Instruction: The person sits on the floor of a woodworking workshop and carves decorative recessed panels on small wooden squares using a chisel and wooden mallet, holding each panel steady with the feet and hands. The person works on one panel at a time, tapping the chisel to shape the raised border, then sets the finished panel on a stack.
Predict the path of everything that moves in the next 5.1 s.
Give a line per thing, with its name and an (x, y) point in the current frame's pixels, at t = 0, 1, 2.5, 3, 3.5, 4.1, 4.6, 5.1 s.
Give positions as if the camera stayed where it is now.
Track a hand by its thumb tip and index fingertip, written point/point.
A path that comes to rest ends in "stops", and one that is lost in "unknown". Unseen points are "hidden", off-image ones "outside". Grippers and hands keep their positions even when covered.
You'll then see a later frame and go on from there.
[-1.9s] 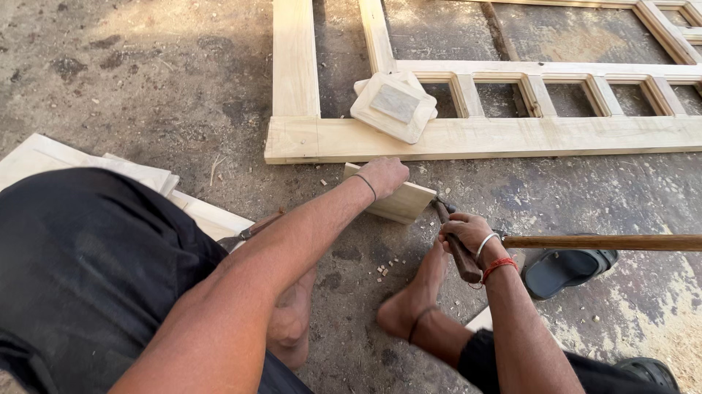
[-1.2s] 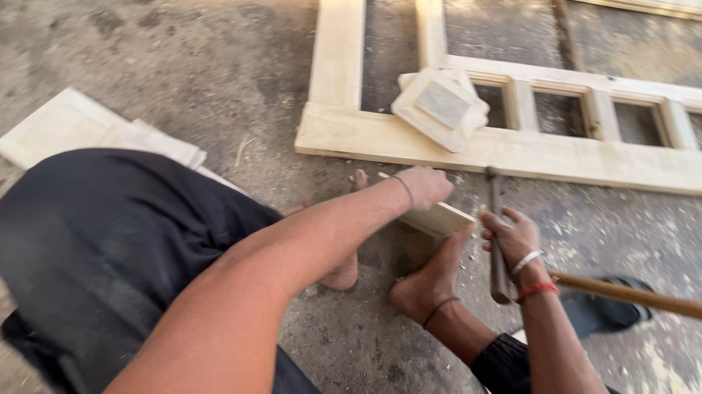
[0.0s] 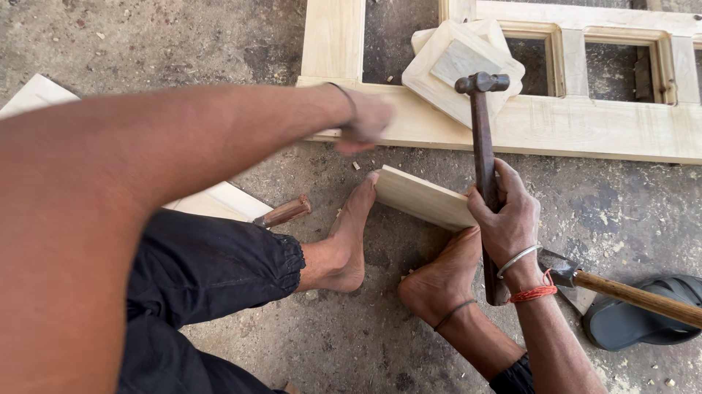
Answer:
ball-peen hammer with dark handle: (485, 181) (546, 189) (589, 239) (577, 238) (592, 235) (633, 322) (613, 324) (573, 191)
wooden-handled chisel: (263, 221) (464, 95) (474, 142) (469, 141) (468, 128) (454, 134) (446, 128) (431, 120)
left hand: (371, 151)/(356, 156) (559, 130)/(572, 82) (537, 170)/(556, 137) (538, 170)/(560, 132) (542, 150)/(551, 121) (525, 158)/(528, 130) (522, 150)/(531, 111) (501, 140)/(504, 111)
right hand: (472, 190)/(493, 159) (521, 185)/(534, 165) (561, 245)/(547, 241) (576, 244)/(545, 239) (589, 240)/(562, 234) (672, 255)/(630, 284) outside/(670, 287) (584, 221)/(583, 253)

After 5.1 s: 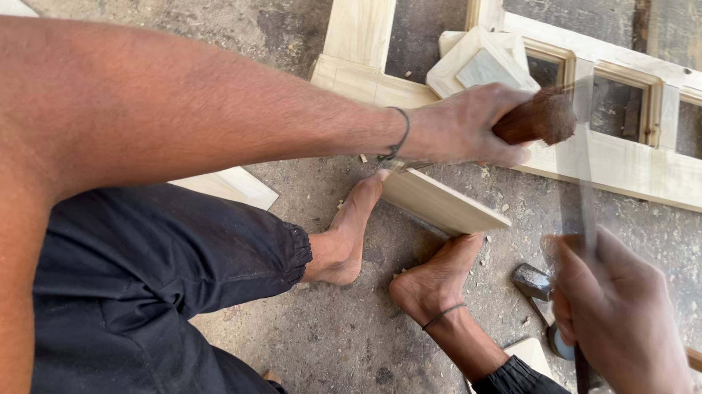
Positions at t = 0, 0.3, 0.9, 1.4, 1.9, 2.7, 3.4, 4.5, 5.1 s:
ball-peen hammer with dark handle: (579, 219) (615, 319) (608, 198) (644, 190) (635, 172) (665, 177) (619, 175) (681, 174) outside
wooden-handled chisel: (488, 136) (472, 122) (457, 105) (457, 101) (465, 102) (451, 75) (456, 104) (453, 78) (590, 114)
left hand: (519, 158)/(526, 131) (519, 145)/(505, 127) (506, 124)/(506, 96) (503, 115)/(499, 86) (519, 113)/(507, 94) (497, 75)/(489, 66) (504, 110)/(506, 70) (506, 86)/(512, 13) outside/(651, 78)
right hand: (586, 248)/(579, 277) (620, 226)/(604, 264) (602, 207)/(594, 256) (596, 204)/(591, 245) (638, 207)/(593, 231) (659, 191)/(619, 206) (614, 202)/(588, 193) (679, 185)/(646, 181) outside/(678, 283)

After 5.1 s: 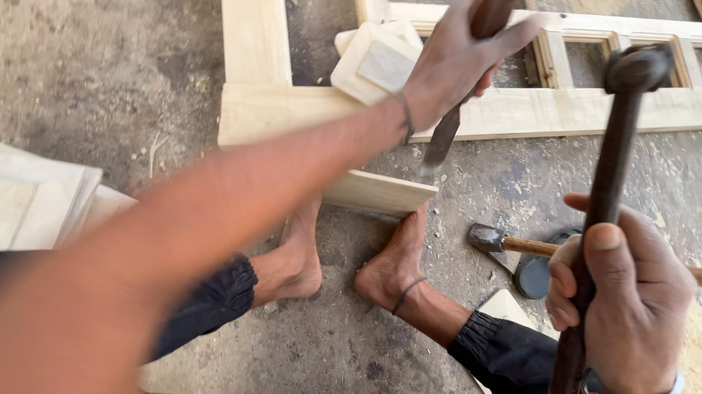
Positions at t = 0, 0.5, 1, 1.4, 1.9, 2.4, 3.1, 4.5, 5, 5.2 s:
ball-peen hammer with dark handle: (603, 213) (605, 214) (601, 215) (596, 219) (582, 201) (640, 124) outside outside (686, 246) (642, 253)
wooden-handled chisel: (466, 77) (433, 114) (452, 138) (435, 138) (440, 144) (445, 150) (457, 152) (497, 164) (502, 163) (498, 170)
left hand: (538, 29)/(506, 33) (475, 103)/(454, 70) (496, 129)/(476, 94) (475, 122)/(457, 130) (482, 130)/(466, 131) (487, 138)/(474, 132) (503, 151)/(490, 136) (539, 161)/(540, 129) (536, 176)/(542, 136) (537, 179)/(540, 138)
right hand: (609, 224)/(574, 202) (603, 223)/(572, 206) (601, 225)/(568, 205) (596, 231)/(568, 211) (558, 220)/(560, 188) (587, 175)/(594, 116) (630, 190)/(630, 152) (676, 228)/(683, 189) (679, 258)/(660, 227) (644, 257)/(625, 229)

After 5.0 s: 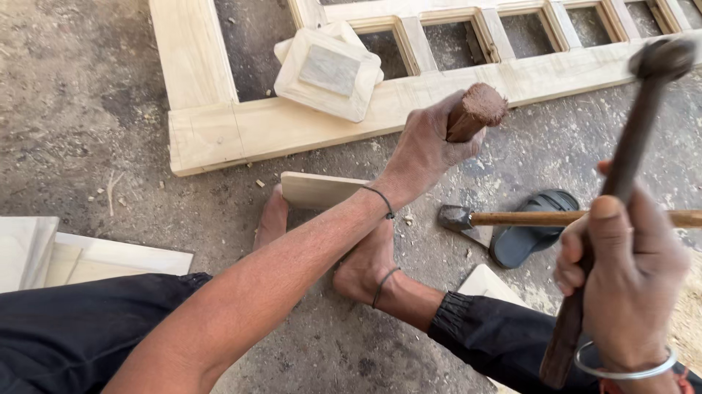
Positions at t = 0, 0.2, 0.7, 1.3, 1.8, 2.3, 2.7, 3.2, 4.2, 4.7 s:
ball-peen hammer with dark handle: (616, 192) (582, 206) (543, 229) (559, 217) (554, 215) (549, 208) hidden hidden (520, 181) (512, 207)
wooden-handled chisel: (450, 142) (449, 150) (460, 159) (357, 157) (339, 55) (185, 70) (60, 190) (28, 199) (232, 63) (244, 175)
square wooden panel with grey raised centre: (332, 192) (332, 192) (332, 192) (352, 200) (308, 62) (311, 47) stops
pale square wooden raised panel: (13, 252) (13, 252) (13, 252) (13, 252) (13, 252) (13, 252) (13, 252) outside (241, 119) (275, 197)
left hand: (483, 150)/(482, 110) (485, 152)/(480, 113) (490, 167)/(495, 128) (387, 188)/(387, 176) (393, 90)/(383, 80) (229, 110)/(240, 98) (110, 227)/(111, 209) (61, 240)/(78, 221) (283, 101)/(282, 71) (259, 186)/(281, 173)
right hand: (610, 204)/(594, 178) (582, 209)/(567, 185) (545, 236)/(560, 186) (556, 232)/(563, 204) (550, 229)/(556, 206) (542, 210)/(549, 187) (354, 213)/(364, 202) (351, 229)/(377, 186) (512, 205)/(534, 180) (513, 231)/(523, 206)

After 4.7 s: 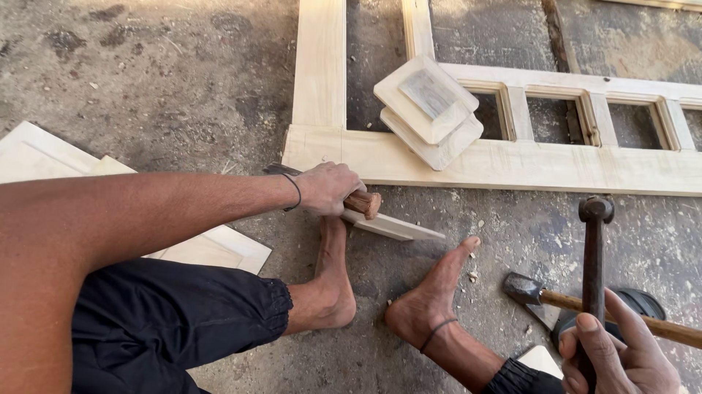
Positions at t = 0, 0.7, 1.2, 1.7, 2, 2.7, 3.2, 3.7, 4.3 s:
ball-peen hammer with dark handle: (592, 295) (574, 302) (567, 303) (584, 288) (591, 294) (599, 311) (609, 236) (556, 238) (658, 251)
wooden-handled chisel: (329, 192) (359, 205) (376, 185) (486, 183) (504, 189) (450, 188) (441, 198) (441, 204) (462, 214)
pale square wooden raised panel: (384, 224) (410, 239) (407, 233) stops
left hand: (339, 204)/(360, 198) (363, 219)/(385, 211) (390, 210)/(400, 193) (525, 206)/(519, 173) (544, 213)/(535, 188) (493, 162)/(482, 180) (478, 172)/(466, 197) (477, 184)/(475, 187) (505, 200)/(489, 214)
right hand: (590, 321)/(605, 298) (570, 325)/(582, 297) (565, 327)/(577, 301) (577, 319)/(588, 295) (587, 322)/(601, 301) (598, 324)/(601, 295) (602, 277)/(621, 210) (554, 283)/(547, 204) (657, 312)/(681, 229)

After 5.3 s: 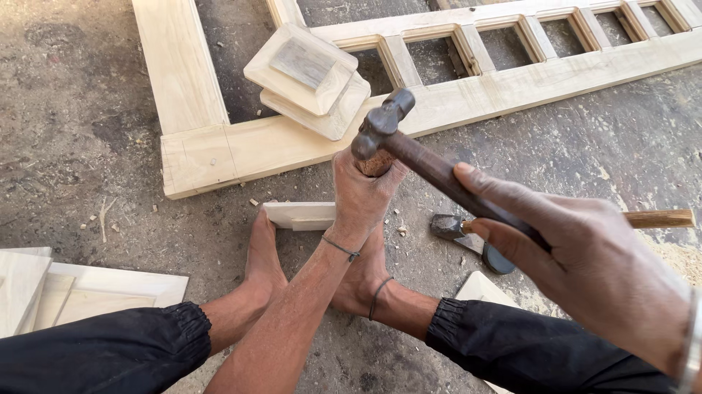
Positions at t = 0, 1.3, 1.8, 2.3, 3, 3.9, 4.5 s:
ball-peen hammer with dark handle: (477, 199) (533, 225) (492, 214) (547, 204) (535, 241) (549, 244) (537, 210)
wooden-handled chisel: (372, 178) (381, 163) (386, 167) (396, 170) (412, 167) (416, 178) (376, 92)
left hand: (411, 153)/(403, 155) (425, 141)/(413, 145) (425, 155)/(416, 136) (436, 160)/(426, 148) (453, 167)/(445, 137) (463, 177)/(455, 149) (441, 96)/(416, 57)
right hand: (472, 230)/(460, 168) (534, 259)/(551, 197) (488, 235)/(492, 163) (536, 237)/(554, 172) (529, 257)/(551, 200) (538, 259)/(565, 207) (533, 245)/(555, 203)

